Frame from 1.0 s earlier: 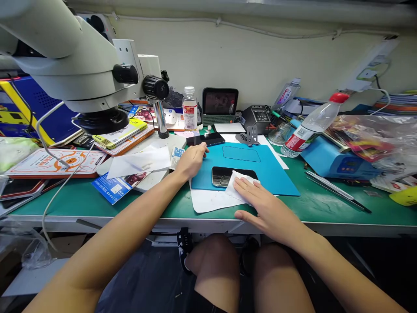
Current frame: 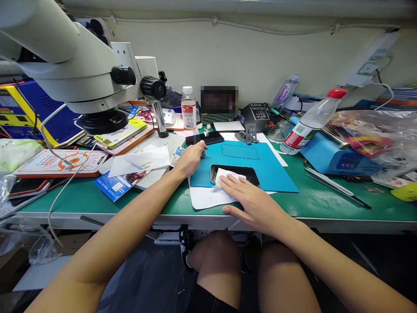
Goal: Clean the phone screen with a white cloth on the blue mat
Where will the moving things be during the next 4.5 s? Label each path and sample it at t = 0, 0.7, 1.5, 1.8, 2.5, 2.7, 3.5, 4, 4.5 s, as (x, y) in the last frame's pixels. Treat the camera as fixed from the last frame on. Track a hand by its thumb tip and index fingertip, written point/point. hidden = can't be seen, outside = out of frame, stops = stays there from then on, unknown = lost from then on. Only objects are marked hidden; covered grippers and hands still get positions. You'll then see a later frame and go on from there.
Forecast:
white cleaning cloth: (225, 178) (229, 181) (214, 168) (230, 182) (234, 169) (237, 172) (241, 183) (245, 182) (244, 180)
right hand: (222, 209)/(217, 181) (225, 208)/(219, 183) (203, 189)/(209, 166) (219, 213)/(222, 181) (221, 198)/(227, 166) (227, 199)/(230, 169) (234, 212)/(233, 182) (237, 211)/(236, 182) (236, 209)/(234, 180)

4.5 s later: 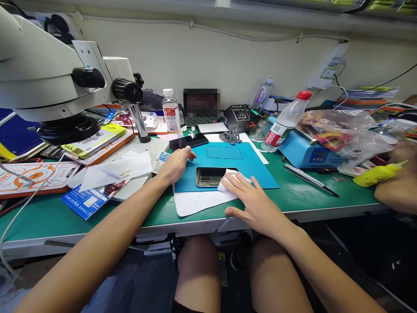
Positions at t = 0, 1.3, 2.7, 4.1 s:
white cleaning cloth: (227, 181) (201, 172) (259, 172) hidden
left hand: (190, 146)/(196, 161) (189, 146)/(197, 161) (195, 152)/(200, 160) (235, 160)/(222, 139)
right hand: (221, 210)/(219, 181) (190, 199)/(195, 170) (256, 164)/(252, 148) (229, 147)/(222, 129)

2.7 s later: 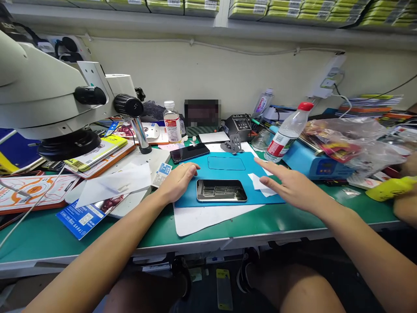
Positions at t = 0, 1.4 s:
left hand: (194, 164)/(200, 171) (236, 172)/(222, 149)
right hand: (258, 176)/(254, 158) (229, 159)/(222, 139)

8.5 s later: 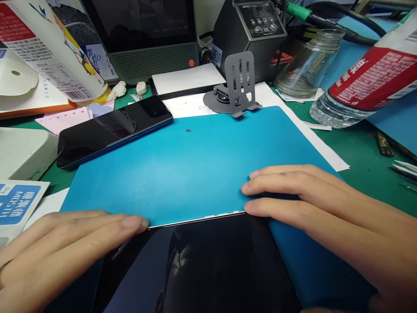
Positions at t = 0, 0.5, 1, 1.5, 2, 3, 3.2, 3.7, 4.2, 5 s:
white cleaning cloth: hidden hidden (373, 262) (381, 269) hidden hidden hidden hidden hidden hidden

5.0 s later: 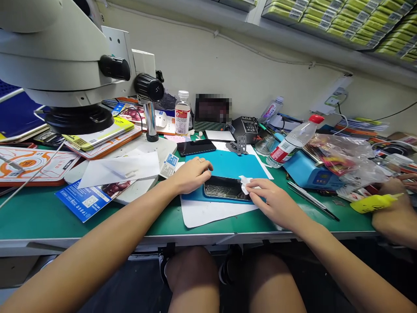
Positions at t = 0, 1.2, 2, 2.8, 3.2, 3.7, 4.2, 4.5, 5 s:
white cleaning cloth: (245, 183) (236, 178) (240, 179) (231, 181) (210, 183) (234, 190) (236, 191) (224, 188) (224, 188)
right hand: (249, 191)/(242, 194) (241, 184)/(234, 187) (245, 190)/(237, 185) (236, 191)/(227, 184) (209, 207)/(201, 188) (234, 219)/(223, 196) (242, 214)/(228, 198) (229, 215)/(216, 196) (229, 214)/(216, 195)

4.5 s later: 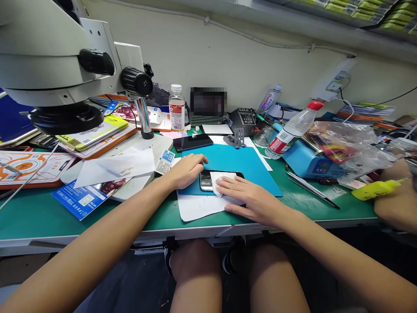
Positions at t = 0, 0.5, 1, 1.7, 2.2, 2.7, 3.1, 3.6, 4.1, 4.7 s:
white cleaning cloth: (221, 182) (221, 182) (232, 180) (239, 182) (245, 181) (251, 185) (254, 183) (253, 181) stops
right hand: (227, 208)/(214, 190) (226, 207)/(214, 189) (233, 205)/(223, 185) (223, 208)/(230, 181) (227, 205)/(235, 180) (237, 210)/(243, 183) (239, 207)/(243, 181) (239, 197)/(241, 180) (240, 192)/(239, 183) (241, 190)/(236, 180)

